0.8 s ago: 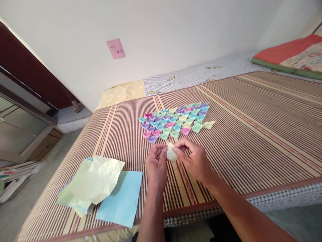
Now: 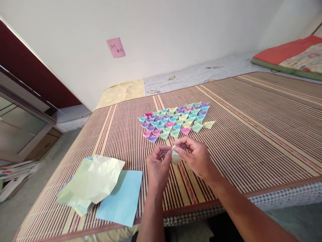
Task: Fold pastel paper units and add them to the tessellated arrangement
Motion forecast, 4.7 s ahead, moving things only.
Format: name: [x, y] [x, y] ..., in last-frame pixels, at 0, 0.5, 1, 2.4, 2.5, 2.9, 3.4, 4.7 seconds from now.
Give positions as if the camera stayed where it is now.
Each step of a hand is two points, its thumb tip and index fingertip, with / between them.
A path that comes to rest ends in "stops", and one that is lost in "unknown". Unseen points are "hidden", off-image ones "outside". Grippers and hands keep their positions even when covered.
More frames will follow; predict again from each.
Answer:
pale yellow origami boat: [176, 155] [181, 163] [175, 159] [169, 143] [169, 144] [170, 145] [172, 149] [170, 148]
left hand: [173, 149]/[172, 150] [183, 155]/[180, 159] [174, 149]/[172, 154] [167, 148]/[168, 148] [167, 148]/[167, 148] [166, 147]/[167, 142] [172, 148]/[169, 141] [168, 146]/[166, 149]
right hand: [175, 147]/[175, 146] [176, 150]/[178, 157] [175, 151]/[180, 159] [175, 146]/[173, 148] [176, 146]/[173, 148] [177, 145]/[175, 148] [175, 145]/[174, 147] [174, 147]/[179, 155]

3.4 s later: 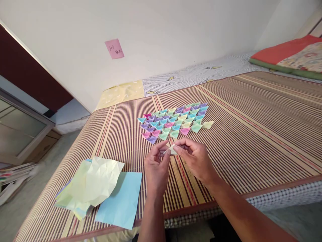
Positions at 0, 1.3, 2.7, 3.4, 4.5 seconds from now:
pale yellow origami boat: [171, 150] [169, 150] [169, 152] [164, 153] [169, 152]
left hand: [171, 149]/[168, 142] [167, 148]/[165, 150] [168, 149]/[168, 150] [164, 148]/[165, 151] [167, 147]/[171, 150]
right hand: [174, 146]/[173, 148] [173, 149]/[179, 156] [174, 149]/[179, 157] [168, 154]/[165, 151] [174, 150]/[164, 149]

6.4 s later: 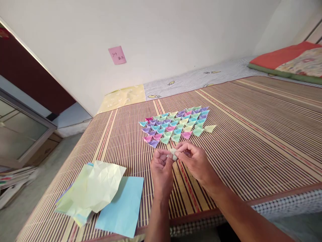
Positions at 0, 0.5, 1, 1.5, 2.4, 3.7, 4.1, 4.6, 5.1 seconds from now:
left hand: [174, 152]/[170, 155] [173, 151]/[171, 148] [175, 154]/[173, 156] [173, 154]/[168, 156] [170, 150]/[171, 150] [171, 151]/[168, 153] [173, 152]/[167, 152] [171, 152]/[171, 157] [173, 152]/[172, 157]
right hand: [175, 152]/[177, 154] [173, 151]/[174, 152] [178, 154]/[180, 160] [173, 155]/[174, 154] [178, 150]/[175, 153] [177, 151]/[176, 154] [177, 150]/[177, 153] [174, 152]/[176, 160] [173, 153]/[175, 161]

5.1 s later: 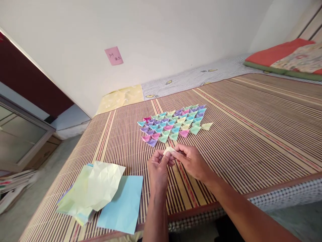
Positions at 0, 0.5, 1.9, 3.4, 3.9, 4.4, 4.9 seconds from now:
pale yellow origami boat: [169, 151] [166, 152] [166, 159] [161, 153] [159, 152] stops
left hand: [171, 150]/[170, 155] [163, 151]/[161, 151] [166, 153]/[166, 157] [158, 148]/[157, 150] [152, 147]/[155, 146] [156, 148]/[158, 146] [153, 146]/[156, 147]
right hand: [171, 151]/[173, 159] [170, 151]/[172, 160] [165, 151]/[165, 158] [161, 148]/[161, 154] [166, 144]/[164, 152] [163, 148]/[160, 155] [166, 148]/[161, 150]

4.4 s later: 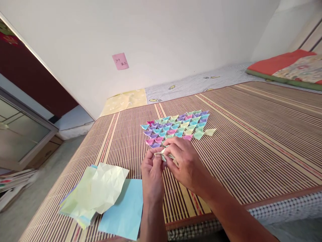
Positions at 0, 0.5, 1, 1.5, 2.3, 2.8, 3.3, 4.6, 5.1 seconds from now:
pale yellow origami boat: [164, 155] [164, 154] [168, 155] [169, 154] [165, 158] [165, 161] [166, 162] [219, 120] [214, 123]
left hand: [161, 151]/[163, 150] [158, 149]/[161, 151] [163, 149]/[161, 152] [177, 155]/[169, 151] [172, 156]/[168, 152] [161, 151]/[164, 144] [160, 154]/[167, 148] stops
right hand: [169, 152]/[166, 159] [171, 152]/[166, 154] [173, 153]/[170, 155] [177, 150]/[178, 159] [170, 153]/[169, 161] [165, 153]/[164, 163] [164, 156]/[163, 162] [222, 116]/[223, 115] unknown

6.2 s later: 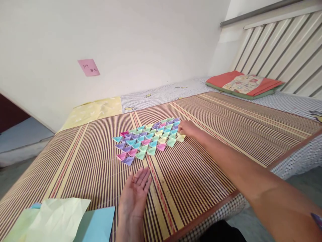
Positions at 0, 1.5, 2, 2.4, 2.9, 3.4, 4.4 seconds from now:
light blue paper sheet: [96, 227] [96, 227] [96, 227] [96, 227] [100, 238] [105, 233] [147, 218]
left hand: [132, 172]/[140, 168] [20, 240]/[20, 235] [33, 237]/[36, 235] outside outside outside outside
right hand: [176, 131]/[176, 127] [70, 228]/[76, 226] [56, 241]/[67, 227] outside/[57, 237] [102, 237]/[108, 210] [109, 218]/[114, 205] outside/[87, 236]

